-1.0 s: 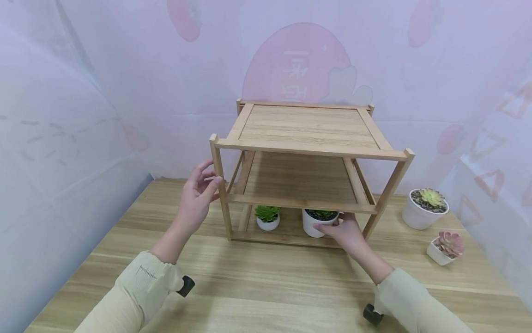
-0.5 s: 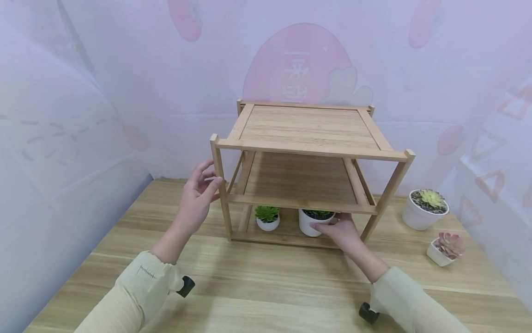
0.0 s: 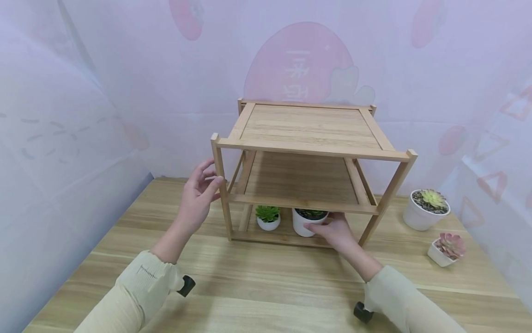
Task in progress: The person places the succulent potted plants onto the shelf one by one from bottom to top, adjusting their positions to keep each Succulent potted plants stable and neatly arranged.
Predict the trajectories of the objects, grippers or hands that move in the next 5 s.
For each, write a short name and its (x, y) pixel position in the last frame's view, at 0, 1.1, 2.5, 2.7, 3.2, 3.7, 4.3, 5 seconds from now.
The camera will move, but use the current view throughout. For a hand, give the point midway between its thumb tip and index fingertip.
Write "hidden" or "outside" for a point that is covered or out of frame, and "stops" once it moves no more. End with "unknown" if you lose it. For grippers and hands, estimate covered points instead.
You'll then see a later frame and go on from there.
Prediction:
right hand: (307, 211) (301, 211) (318, 226) (319, 232) (340, 238) (363, 237) (399, 237) (448, 243)

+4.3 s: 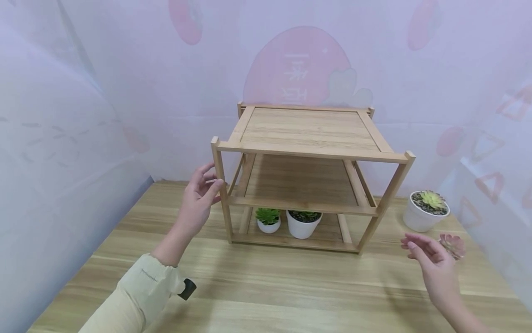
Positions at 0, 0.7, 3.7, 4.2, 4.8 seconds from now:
pink succulent in square white pot: (451, 247) (451, 247) hidden hidden (440, 245)
right hand: (398, 238) (448, 244) unknown

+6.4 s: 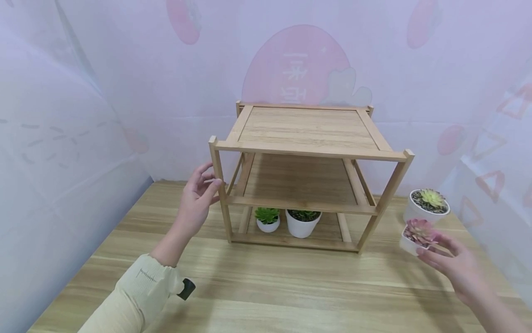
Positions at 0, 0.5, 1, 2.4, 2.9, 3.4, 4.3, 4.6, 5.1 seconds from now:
pink succulent in square white pot: (416, 238) (409, 240) (400, 240) (368, 233) (354, 231) (340, 226) (325, 214) (321, 206) (312, 194)
right hand: (414, 243) (407, 244) (399, 244) (366, 234) (354, 230) (338, 229) (325, 215) (322, 206) (312, 195)

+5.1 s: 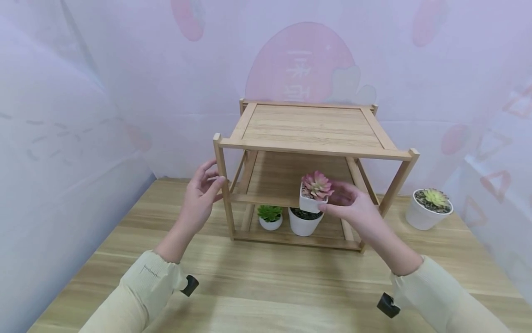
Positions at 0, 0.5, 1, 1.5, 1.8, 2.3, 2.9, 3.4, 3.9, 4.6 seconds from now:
pink succulent in square white pot: (315, 192) (306, 184) (293, 180) (282, 176) (279, 173) (269, 174) (264, 173) (258, 176) stops
right hand: (315, 193) (306, 185) (295, 181) (284, 175) (280, 173) (270, 173) (265, 174) (259, 176) (257, 175) (261, 178)

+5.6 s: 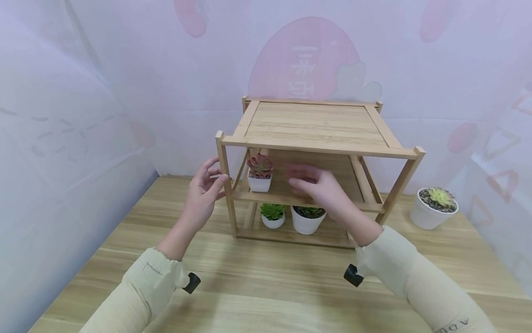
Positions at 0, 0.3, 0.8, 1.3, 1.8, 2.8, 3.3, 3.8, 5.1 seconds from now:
right hand: (282, 174) (290, 183) (305, 193) (333, 201) (358, 209) (402, 210) (419, 209) (436, 211) (446, 210)

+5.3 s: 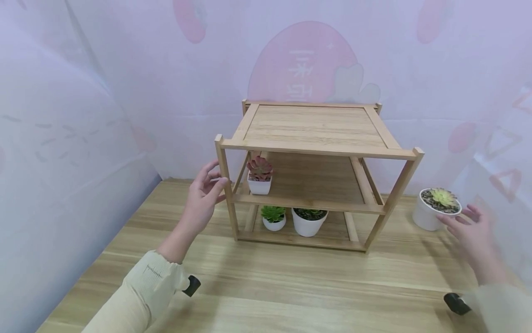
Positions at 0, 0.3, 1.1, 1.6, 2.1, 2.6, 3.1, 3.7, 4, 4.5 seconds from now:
yellow-green succulent in round white pot: (436, 209) (436, 209) (437, 209) (436, 208) (438, 209) (440, 210) (434, 211) (427, 211) (422, 214) (420, 219)
right hand: (446, 208) (442, 207) (434, 206) (433, 206) (437, 206) (439, 207) (433, 207) (427, 209) (420, 211) (416, 217)

